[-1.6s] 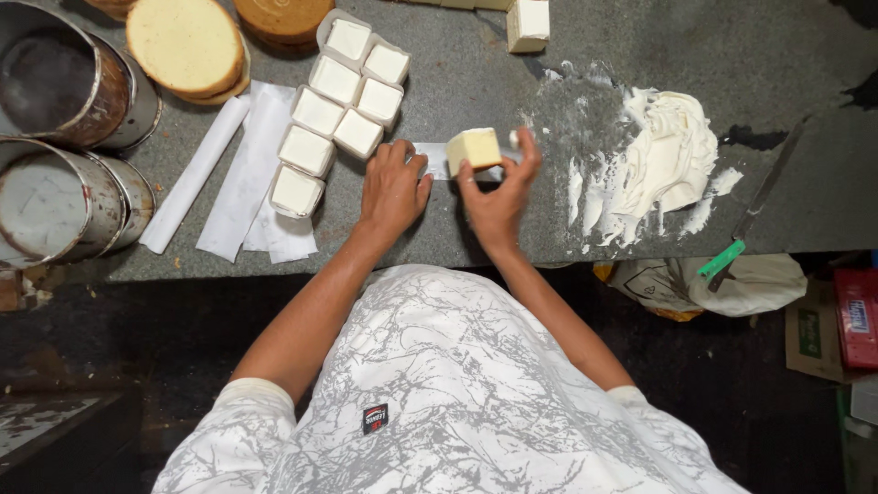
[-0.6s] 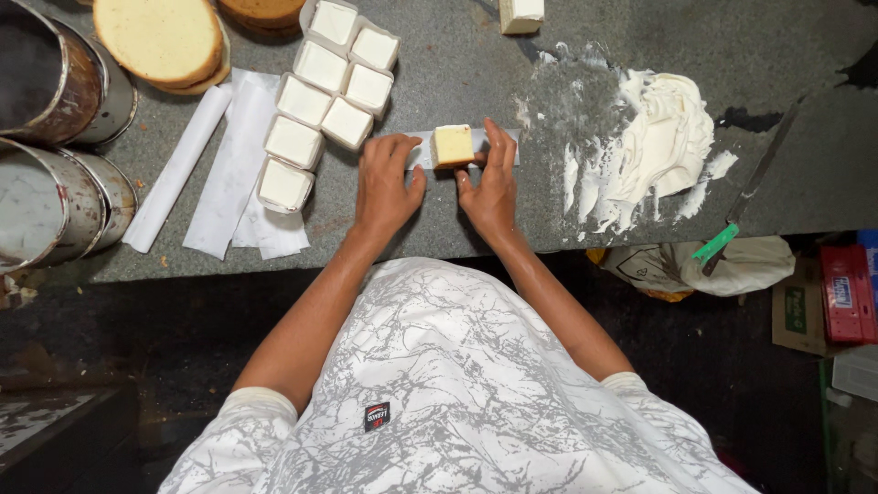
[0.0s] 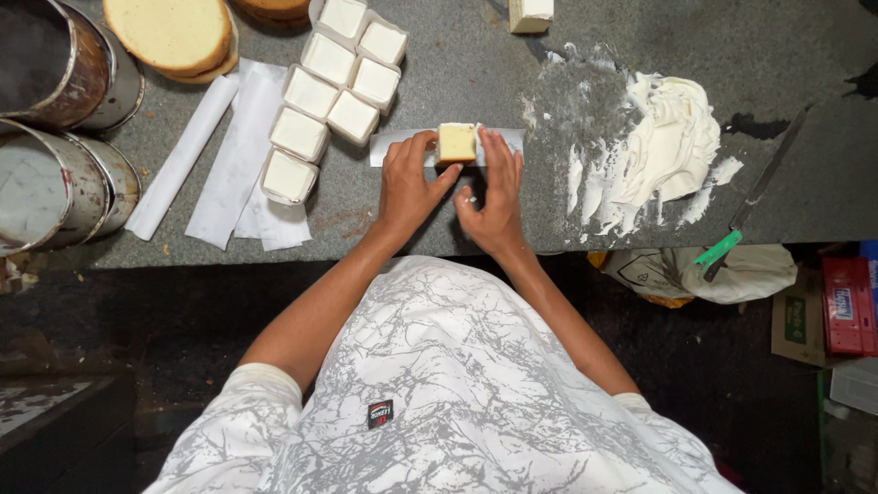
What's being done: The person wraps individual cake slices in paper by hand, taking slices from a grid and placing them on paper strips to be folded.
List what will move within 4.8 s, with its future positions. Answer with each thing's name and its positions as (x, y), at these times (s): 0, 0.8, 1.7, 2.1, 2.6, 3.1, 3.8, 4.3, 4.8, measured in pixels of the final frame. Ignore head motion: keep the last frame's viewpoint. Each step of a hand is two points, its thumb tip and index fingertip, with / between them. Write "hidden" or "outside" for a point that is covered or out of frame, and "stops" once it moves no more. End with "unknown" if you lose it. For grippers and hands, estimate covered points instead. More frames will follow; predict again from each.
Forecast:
cream-topped cake slice: (457, 143) (460, 142) (463, 135) (467, 136) (485, 143) (485, 143) (485, 143) (488, 140) (482, 136)
white paper strip: (447, 147) (453, 146) (444, 138) (444, 139) (448, 143) (437, 141) (451, 135) (483, 137) (479, 132)
left hand: (455, 169)/(436, 137) (456, 170)/(439, 137) (456, 166)/(444, 136) (460, 172)/(448, 134) (440, 161)/(414, 129) (415, 145)/(386, 131) (436, 137)/(415, 110) (480, 154)/(481, 128) (485, 151)/(484, 105)
right hand: (468, 188)/(487, 131) (525, 166)/(539, 147) (457, 154)/(462, 147) (451, 187)/(478, 132) (513, 168)/(522, 149) (487, 183)/(497, 162) (476, 198)/(486, 167) (468, 208)/(488, 159) (471, 212)/(483, 162)

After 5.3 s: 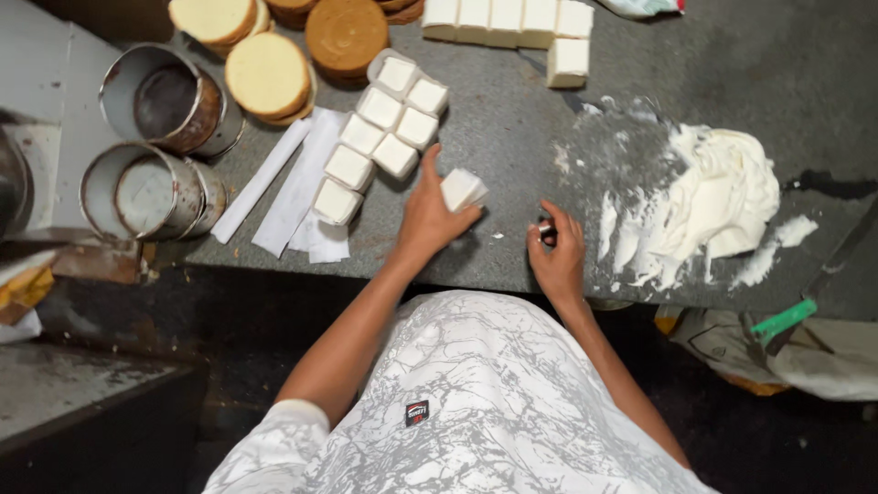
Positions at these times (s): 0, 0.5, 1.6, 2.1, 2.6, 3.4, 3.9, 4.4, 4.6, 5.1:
cream-topped cake slice: (462, 189) (394, 194) (383, 186) stops
white paper strip: (462, 189) (398, 198) (383, 189) stops
white paper strip: (296, 188) (296, 188) (288, 168) (290, 158) (553, 203) (519, 203) (519, 203) (510, 204) (500, 205) (502, 218)
cream-topped cake slice: (568, 62) (568, 62) (568, 62) (568, 62) (568, 62) (568, 62) (599, 68) (516, 147) (465, 184) (479, 207)
left hand: (475, 209)/(433, 145) (399, 219)/(349, 169) (257, 200)/(254, 200) (298, 176)/(288, 160) (528, 183)/(516, 180) (599, 101)/(571, 35) (609, 103)/(585, 17) (505, 147)/(476, 90) (462, 186)/(421, 120) (473, 211)/(429, 166)
right hand: (531, 227)/(541, 201) (441, 234)/(443, 203) (392, 207)/(420, 205) (455, 212)/(475, 208) (639, 236)/(659, 226) (678, 257)/(750, 249) (653, 262)/(697, 251) (550, 239)/(595, 202) (528, 226)/(557, 184) (508, 235)/(528, 184)

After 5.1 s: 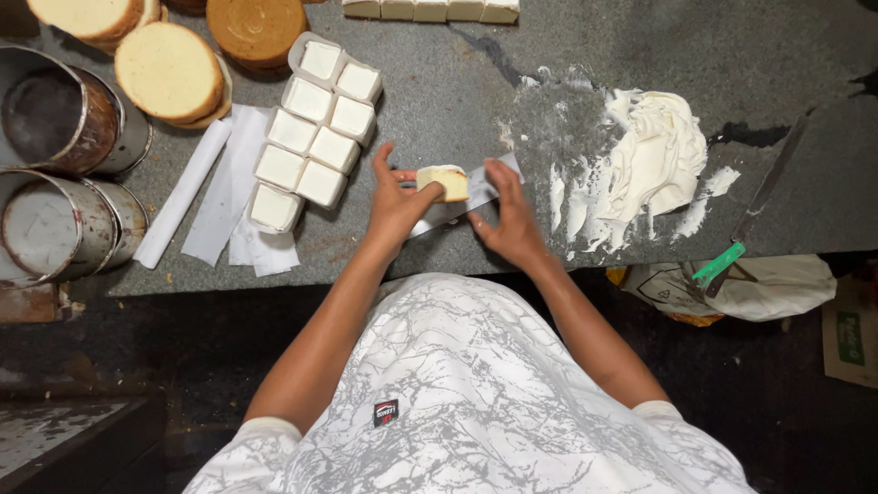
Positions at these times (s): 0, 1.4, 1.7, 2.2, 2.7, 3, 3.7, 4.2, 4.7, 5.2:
white paper strip: (466, 193) (441, 171) (441, 171) (441, 171) (438, 175) (440, 173) (447, 173) (447, 173) (448, 173) (435, 172)
cream-topped cake slice: (443, 184) (451, 170) (454, 167) (455, 167) (457, 171) (457, 172) (459, 170) (460, 170) (463, 171) (454, 169)
left hand: (439, 189)/(387, 145) (451, 194)/(429, 171) (450, 198)/(431, 172) (456, 193)/(434, 174) (457, 196)/(438, 173) stops
right hand: (475, 210)/(492, 157) (467, 203)/(489, 150) (456, 217)/(471, 157) (510, 171)/(525, 153) (500, 169)/(497, 183) (482, 174)/(484, 180) (510, 170)/(532, 166) (495, 181)/(533, 161) (492, 174)/(490, 188) (470, 174)/(475, 167)

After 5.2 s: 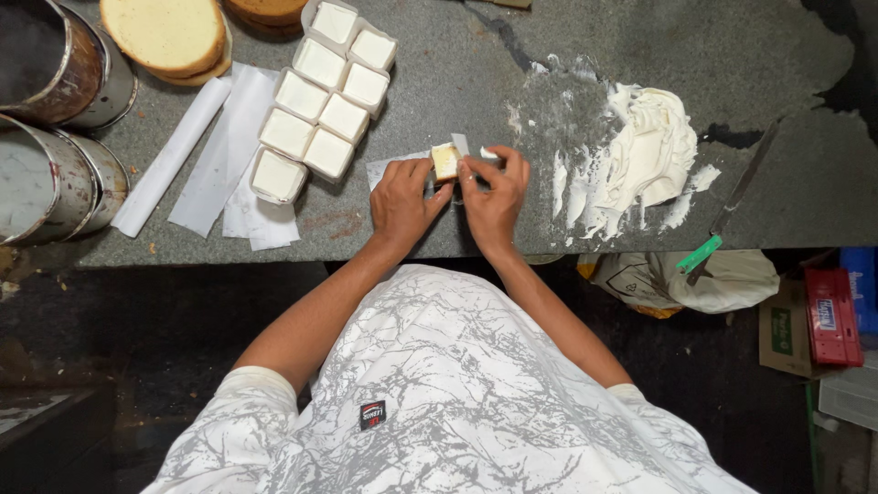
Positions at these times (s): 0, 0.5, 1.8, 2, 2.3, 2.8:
white paper strip: (427, 162) (426, 163) (395, 166) (388, 165) stops
left hand: (449, 189)/(432, 164) (450, 188)/(435, 161) (373, 182)/(358, 173) (373, 177)/(340, 155) (359, 157)/(339, 158) (364, 176)/(327, 153)
right hand: (462, 167)/(467, 160) (448, 194)/(472, 145) (458, 192)/(465, 174) (446, 196)/(454, 175) (444, 198)/(450, 174) (434, 202)/(443, 172)

